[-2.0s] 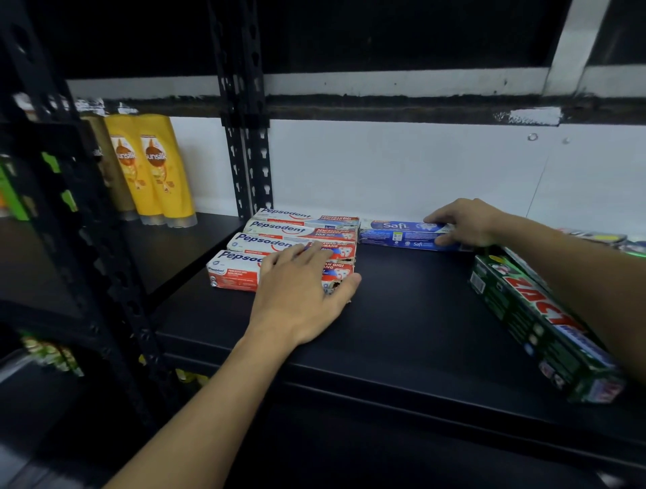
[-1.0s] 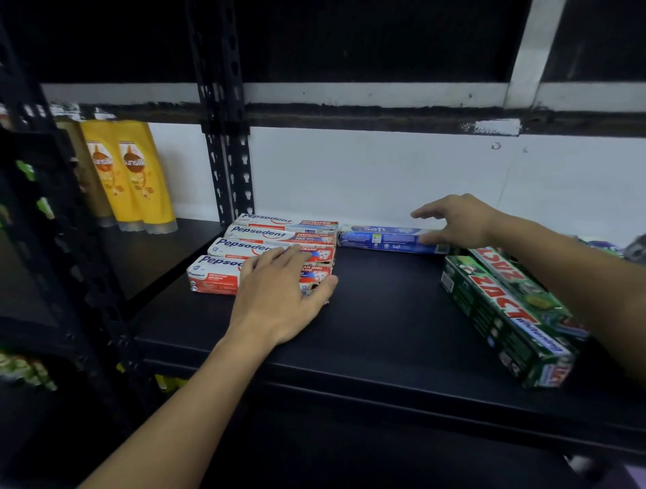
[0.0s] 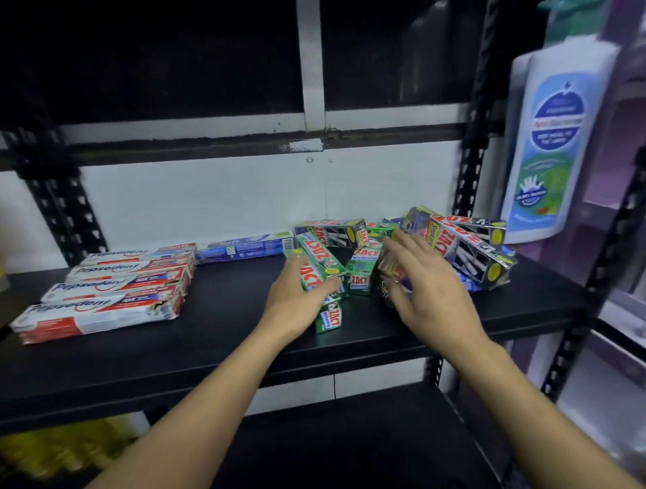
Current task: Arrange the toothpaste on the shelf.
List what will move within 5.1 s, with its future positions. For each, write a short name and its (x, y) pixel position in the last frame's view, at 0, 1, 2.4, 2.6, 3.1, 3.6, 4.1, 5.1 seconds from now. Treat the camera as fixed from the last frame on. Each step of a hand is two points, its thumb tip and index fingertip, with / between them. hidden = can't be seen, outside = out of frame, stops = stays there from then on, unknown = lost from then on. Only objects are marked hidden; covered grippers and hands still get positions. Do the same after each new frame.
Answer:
blue Safi toothpaste box: (459, 282) (459, 282) (497, 294) (475, 280) (379, 267) (236, 286) (236, 315) (253, 310)
green Zact toothpaste box: (315, 290) (313, 273) (318, 294) (318, 294) (318, 294) (318, 294) (309, 282) (373, 248)
black Zact toothpaste box: (457, 247) (432, 228) (429, 241) stops
left hand: (340, 278)/(325, 267) (396, 260)/(373, 234) (402, 271)/(390, 267) (413, 239)/(407, 245) (362, 279)/(343, 247) (191, 301)/(184, 271) (202, 343)/(187, 310) (217, 330)/(203, 298)
right hand: (393, 283)/(390, 241) (458, 240)/(470, 218) (536, 310)/(526, 279) (510, 294)/(503, 265) (408, 280)/(404, 247) (275, 291)/(287, 248) (323, 305)/(323, 273) (341, 290)/(324, 265)

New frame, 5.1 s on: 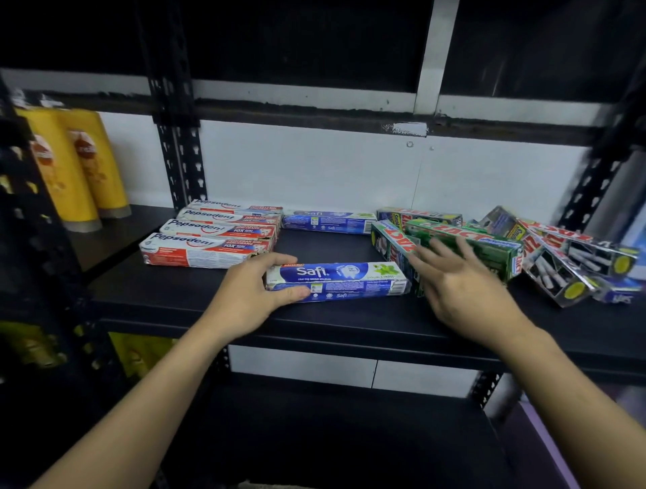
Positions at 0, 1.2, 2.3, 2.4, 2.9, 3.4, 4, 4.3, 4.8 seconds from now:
blue Safi toothpaste box: (338, 280) (333, 272) (327, 230) stops
left hand: (308, 290)/(298, 257) (273, 238)/(257, 221) (257, 243)/(248, 230) stops
right hand: (429, 281)/(415, 252) (342, 284)/(338, 240) (323, 235)/(326, 214) (322, 235)/(326, 214) (331, 239)/(348, 217) (326, 237)/(349, 217) (337, 222)/(357, 225) (336, 222)/(356, 230) (333, 228)/(354, 219)

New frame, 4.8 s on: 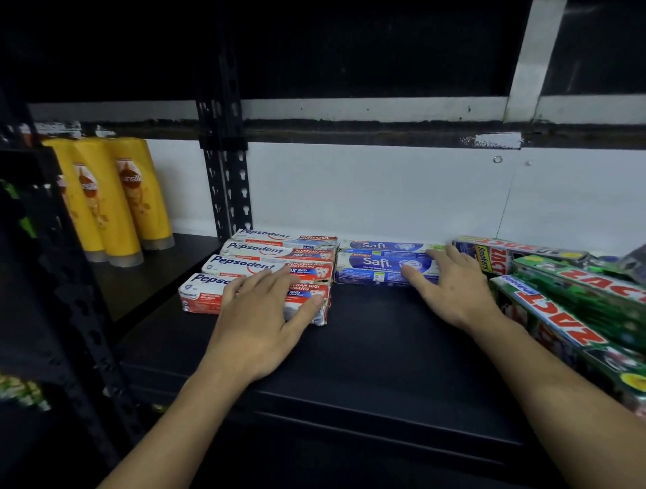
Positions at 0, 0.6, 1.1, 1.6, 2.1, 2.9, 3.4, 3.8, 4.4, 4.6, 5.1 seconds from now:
green Zact toothpaste box: (588, 293) (588, 293) (588, 293) (588, 293) (583, 299) (603, 333) stops
green Zact toothpaste box: (563, 332) (563, 332) (563, 332) (563, 332) (545, 333) (514, 333) (534, 338) (523, 334) (528, 340) (531, 340) (536, 344)
black Zact toothpaste box: (629, 265) (629, 265) (629, 265) (629, 265) (629, 265) (629, 265) outside outside outside stops
left hand: (316, 295)/(301, 274) (316, 296)/(301, 274) (319, 296)/(303, 275) (328, 298)/(314, 272) outside/(607, 321) (621, 433)/(578, 337) outside/(583, 300) (598, 345)/(585, 306) (597, 340)/(572, 294) (597, 338)/(573, 294) (609, 342)/(576, 299)
right hand: (406, 267)/(427, 252) (400, 273)/(418, 250) (399, 273)/(419, 251) (425, 279)/(429, 243) outside outside/(625, 365) outside outside outside outside outside

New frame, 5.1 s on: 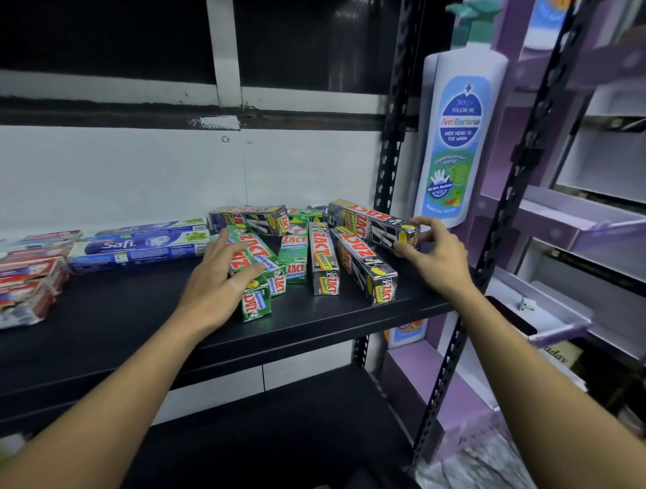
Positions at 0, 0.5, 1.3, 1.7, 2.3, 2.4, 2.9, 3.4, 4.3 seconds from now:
blue Safi toothpaste box: (403, 241) (403, 241) (383, 223) (379, 220) (222, 218) (169, 239) (96, 323) (113, 304) (119, 301)
green Zact toothpaste box: (245, 277) (245, 276) (246, 277) (250, 274) (224, 281) (224, 281) (218, 264) (235, 259) (263, 267)
black Zact toothpaste box: (373, 225) (423, 265) (417, 260) stops
left hand: (263, 261)/(255, 238) (262, 261)/(253, 239) (264, 266)/(256, 240) (267, 263)/(257, 237) (212, 242)/(157, 192) (180, 259)/(118, 189) (57, 336)/(48, 303) (72, 310)/(32, 292) (50, 306)/(18, 271)
right hand: (396, 243)/(411, 223) (461, 289)/(462, 257) (387, 226)/(395, 218) (393, 217)/(395, 217) (277, 214)/(267, 195) (227, 231)/(220, 213) (175, 267)/(203, 289) (232, 269)/(217, 253) (166, 301)/(157, 266)

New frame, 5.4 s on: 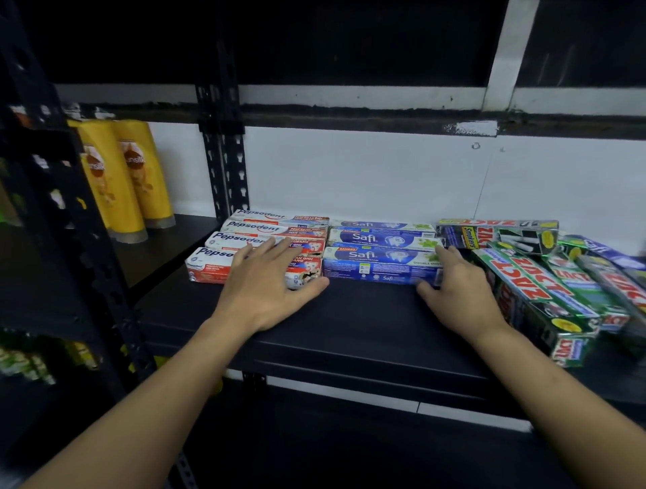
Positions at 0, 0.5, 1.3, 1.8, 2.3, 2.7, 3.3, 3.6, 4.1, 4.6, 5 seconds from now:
blue Safi toothpaste box: (611, 254) (611, 254) (611, 254) (611, 254) (611, 254) (611, 254) (616, 258) (622, 251) (622, 233) (407, 281) (402, 300)
left hand: (326, 277)/(303, 244) (327, 280)/(303, 246) (326, 282)/(303, 246) (343, 282)/(323, 243) (517, 273)/(483, 250) (547, 282)/(517, 255) (548, 283)/(520, 254) (548, 280)/(520, 255) (539, 261)/(510, 223) (358, 282)/(337, 239) (284, 264)/(273, 236)
right hand: (420, 284)/(436, 253) (414, 276)/(436, 261) (420, 276)/(439, 247) (419, 277)/(437, 245) (601, 258)/(591, 243) outside (605, 259)/(616, 254) (627, 251)/(643, 244) outside/(636, 203) (423, 292)/(408, 262) (415, 320)/(397, 293)

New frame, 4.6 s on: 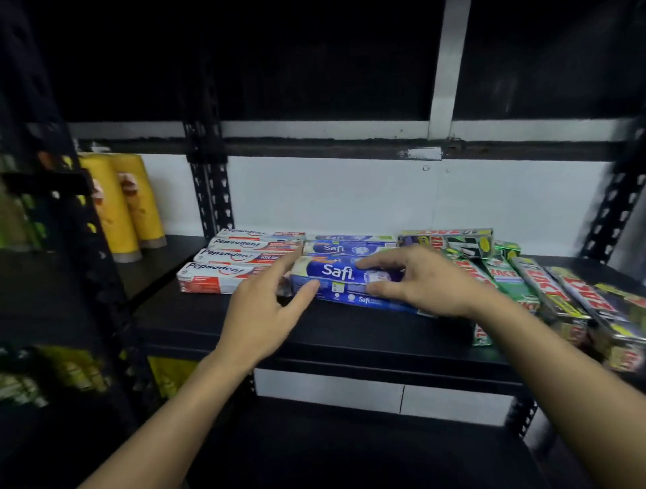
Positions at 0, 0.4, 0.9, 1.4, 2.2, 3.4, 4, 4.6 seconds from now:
blue Safi toothpaste box: (361, 282) (361, 300) (353, 283) stops
left hand: (315, 283)/(300, 250) (260, 273)/(251, 250) (252, 273)/(247, 258) (257, 288)/(252, 266) (250, 264)/(248, 258) (253, 255)/(254, 257) (258, 243)/(259, 251) (273, 241)/(273, 242)
right hand: (368, 288)/(358, 266) (369, 314)/(355, 293) (355, 291)/(341, 272) (341, 290)/(341, 266) (334, 288)/(340, 259) (335, 288)/(344, 264) (335, 288)/(345, 259) (334, 284)/(343, 258)

